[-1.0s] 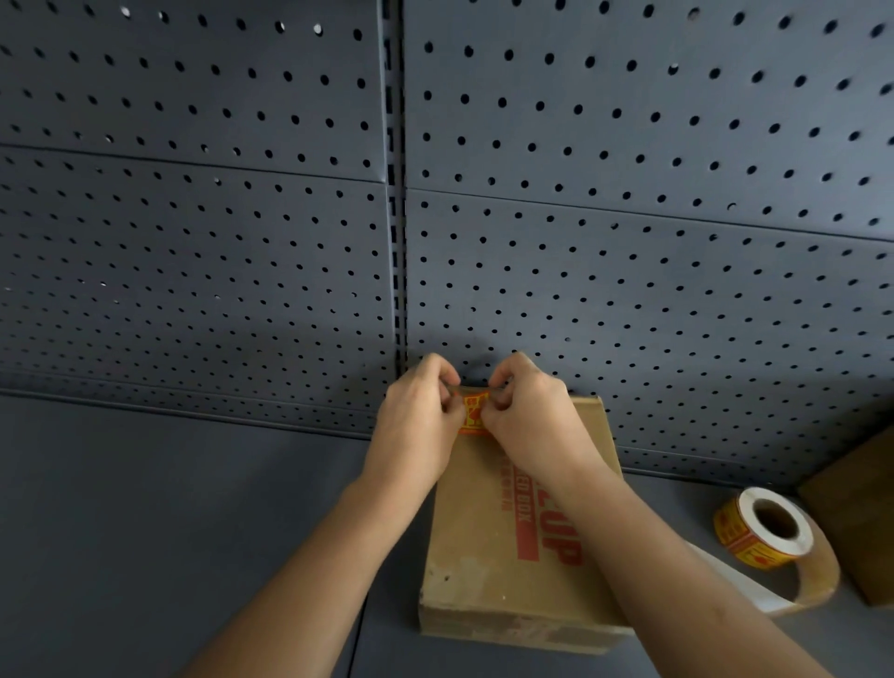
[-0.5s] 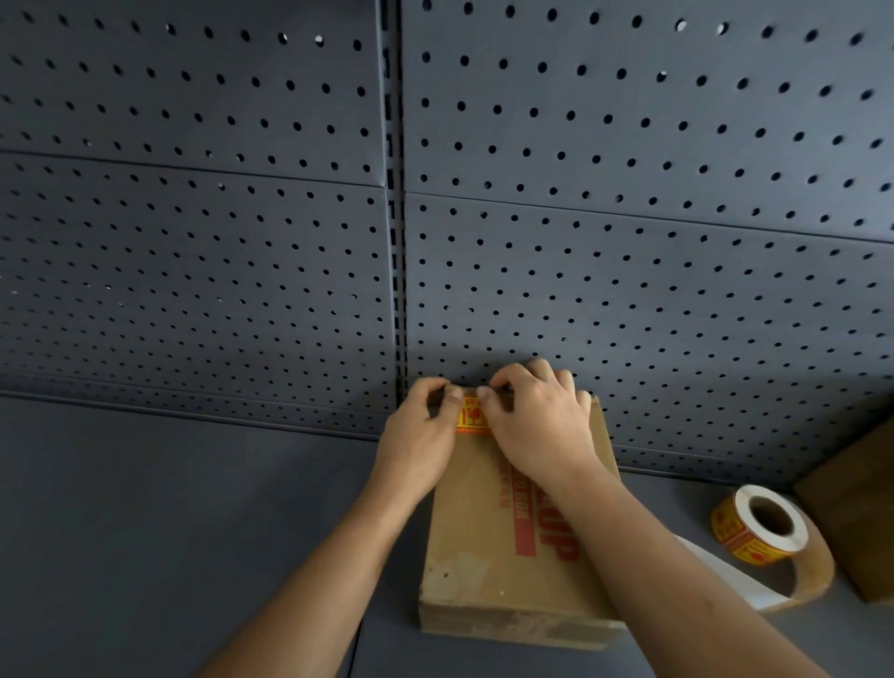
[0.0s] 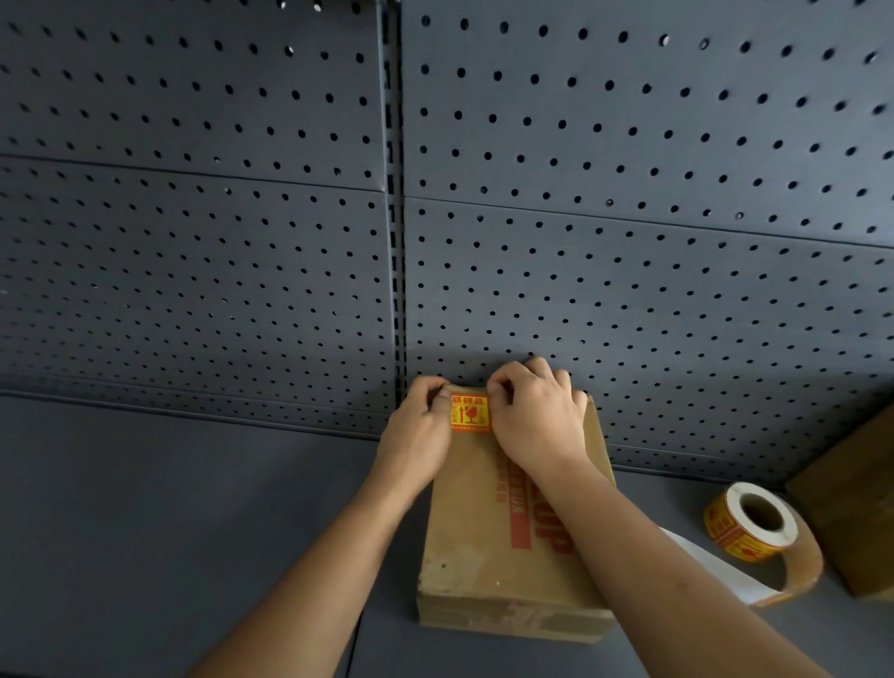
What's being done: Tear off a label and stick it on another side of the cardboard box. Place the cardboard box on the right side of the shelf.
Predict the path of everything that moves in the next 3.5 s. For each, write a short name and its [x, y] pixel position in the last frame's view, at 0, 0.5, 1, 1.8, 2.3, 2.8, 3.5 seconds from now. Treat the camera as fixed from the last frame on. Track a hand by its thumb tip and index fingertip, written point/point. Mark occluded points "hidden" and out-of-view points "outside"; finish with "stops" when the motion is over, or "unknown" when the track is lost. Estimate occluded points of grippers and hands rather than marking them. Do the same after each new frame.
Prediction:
cardboard box with red MAKEUP print: [514, 509] [514, 509] [527, 512] outside outside outside outside
yellow and red fragile label: [469, 412] [467, 412] [469, 421] [842, 536] outside outside outside
left hand: [446, 385]/[452, 380] [443, 391]/[451, 387] [472, 479]/[482, 461] outside/[833, 570] outside outside outside
right hand: [498, 380]/[492, 380] [526, 379]/[507, 368] [573, 482]/[593, 449] outside outside outside outside

